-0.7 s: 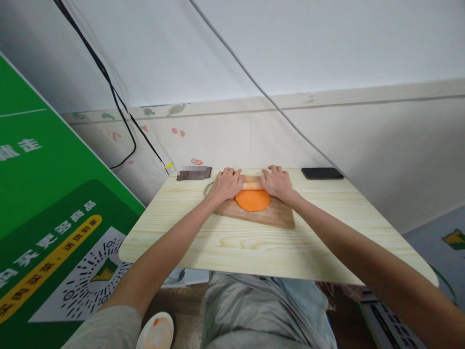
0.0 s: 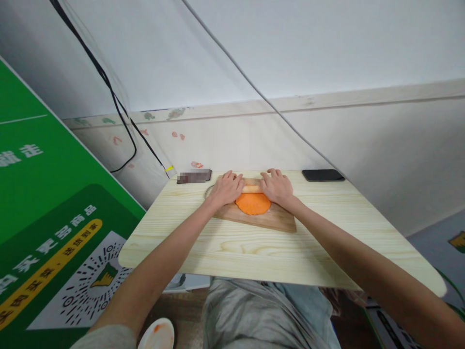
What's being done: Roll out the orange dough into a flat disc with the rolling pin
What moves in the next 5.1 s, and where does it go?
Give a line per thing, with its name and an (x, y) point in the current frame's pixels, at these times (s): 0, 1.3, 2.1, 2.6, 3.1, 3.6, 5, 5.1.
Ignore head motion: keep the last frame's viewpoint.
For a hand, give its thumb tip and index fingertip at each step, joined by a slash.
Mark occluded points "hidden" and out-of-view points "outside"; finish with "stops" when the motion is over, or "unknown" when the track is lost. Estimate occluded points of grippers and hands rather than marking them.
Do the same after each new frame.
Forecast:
left hand: (241, 181)/(243, 175) (237, 173)/(239, 172) (240, 178)/(240, 179) (241, 185)/(242, 185) (241, 177)/(239, 179) (241, 184)/(242, 187) stops
right hand: (263, 178)/(263, 175) (260, 168)/(261, 170) (262, 175)/(263, 177) (263, 183)/(264, 183) (260, 176)/(262, 180) (262, 184)/(260, 183) (253, 186)/(252, 186) (252, 186)/(253, 187)

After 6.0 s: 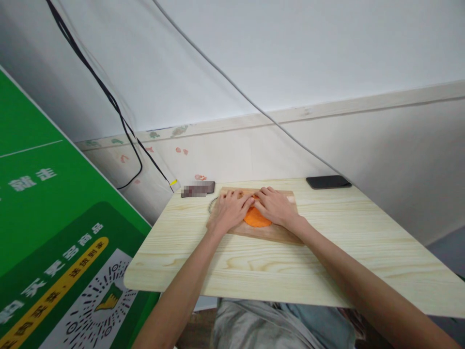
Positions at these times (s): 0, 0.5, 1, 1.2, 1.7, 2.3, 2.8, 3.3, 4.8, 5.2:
left hand: (250, 199)/(250, 198) (248, 198)/(248, 196) (231, 196)/(237, 185) (233, 201)/(242, 190) (234, 204)/(241, 193) (236, 189)/(239, 188) (234, 183)/(236, 183) (238, 189)/(240, 192) (240, 190)/(241, 184) (240, 194)/(243, 192)
right hand: (254, 198)/(255, 198) (255, 197)/(257, 199) (256, 197)/(255, 194) (269, 190)/(268, 189) (274, 192)/(269, 186) (268, 184)/(269, 190) (265, 179)/(267, 184) (267, 187)/(269, 191) (268, 190)/(269, 192) (269, 194)/(269, 192)

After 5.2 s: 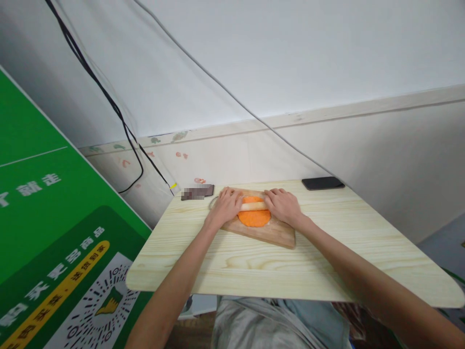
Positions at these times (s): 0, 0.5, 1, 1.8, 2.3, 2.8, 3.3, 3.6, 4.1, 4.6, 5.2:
left hand: (238, 197)/(241, 194) (235, 191)/(237, 189) (238, 195)/(241, 196) (242, 195)/(244, 192) (242, 198)/(243, 196) (243, 200)/(246, 196) (239, 194)/(241, 193) (242, 199)/(245, 199) (241, 196)/(244, 192) (237, 187)/(238, 188) (236, 191)/(239, 190)
right hand: (266, 195)/(265, 194) (263, 189)/(264, 192) (265, 193)/(266, 194) (263, 190)/(265, 195) (266, 192)/(264, 192) (268, 194)/(266, 192) (264, 189)/(265, 192) (268, 196)/(266, 189) (267, 193)/(266, 188) (264, 185)/(265, 187) (265, 189)/(267, 193)

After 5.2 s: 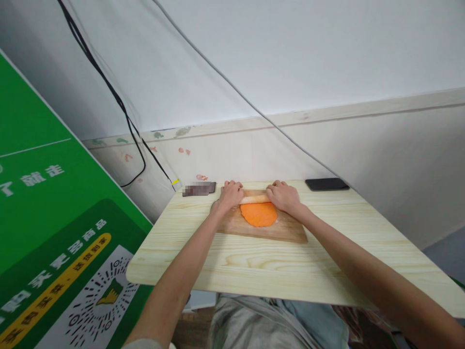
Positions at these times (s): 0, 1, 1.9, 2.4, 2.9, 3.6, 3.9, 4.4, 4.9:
right hand: (269, 188)/(270, 192) (272, 191)/(275, 194) (274, 193)/(275, 193) (272, 189)/(273, 189) (272, 199)/(272, 195) (273, 187)/(271, 185) (273, 196)/(274, 192) (270, 201)/(273, 189) (274, 190)/(272, 189)

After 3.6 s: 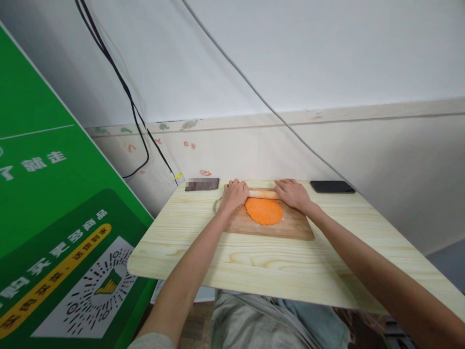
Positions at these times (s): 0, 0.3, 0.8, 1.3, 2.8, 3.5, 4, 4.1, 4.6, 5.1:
wooden rolling pin: (263, 194) (263, 197) (262, 198) (264, 195) (262, 202) (264, 205) (261, 201) stops
left hand: (243, 185)/(244, 190) (243, 185)/(245, 189) (244, 185)/(245, 189) (243, 185)/(245, 189) (240, 195)/(249, 192) (253, 198)/(250, 197) (248, 190)/(247, 191) (248, 190)/(248, 190) (249, 197)/(248, 195) (249, 190)/(250, 190)
right hand: (277, 187)/(275, 185) (278, 196)/(278, 192) (275, 201)/(277, 189) (279, 190)/(276, 189) (276, 193)/(273, 190) stops

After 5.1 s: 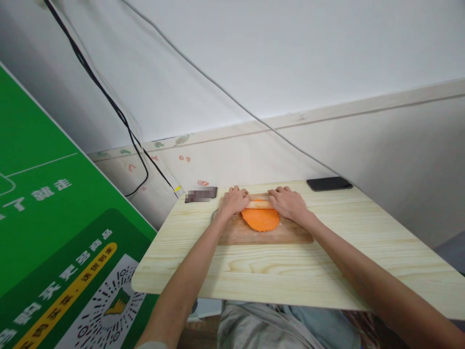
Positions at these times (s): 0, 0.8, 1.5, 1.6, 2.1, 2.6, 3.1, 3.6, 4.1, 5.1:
right hand: (271, 195)/(271, 195) (272, 195)/(272, 195) (271, 202)/(270, 194) (272, 208)/(270, 197) (269, 198)/(267, 195) (270, 202)/(268, 200) (271, 204)/(271, 204) (270, 197)/(269, 197) stops

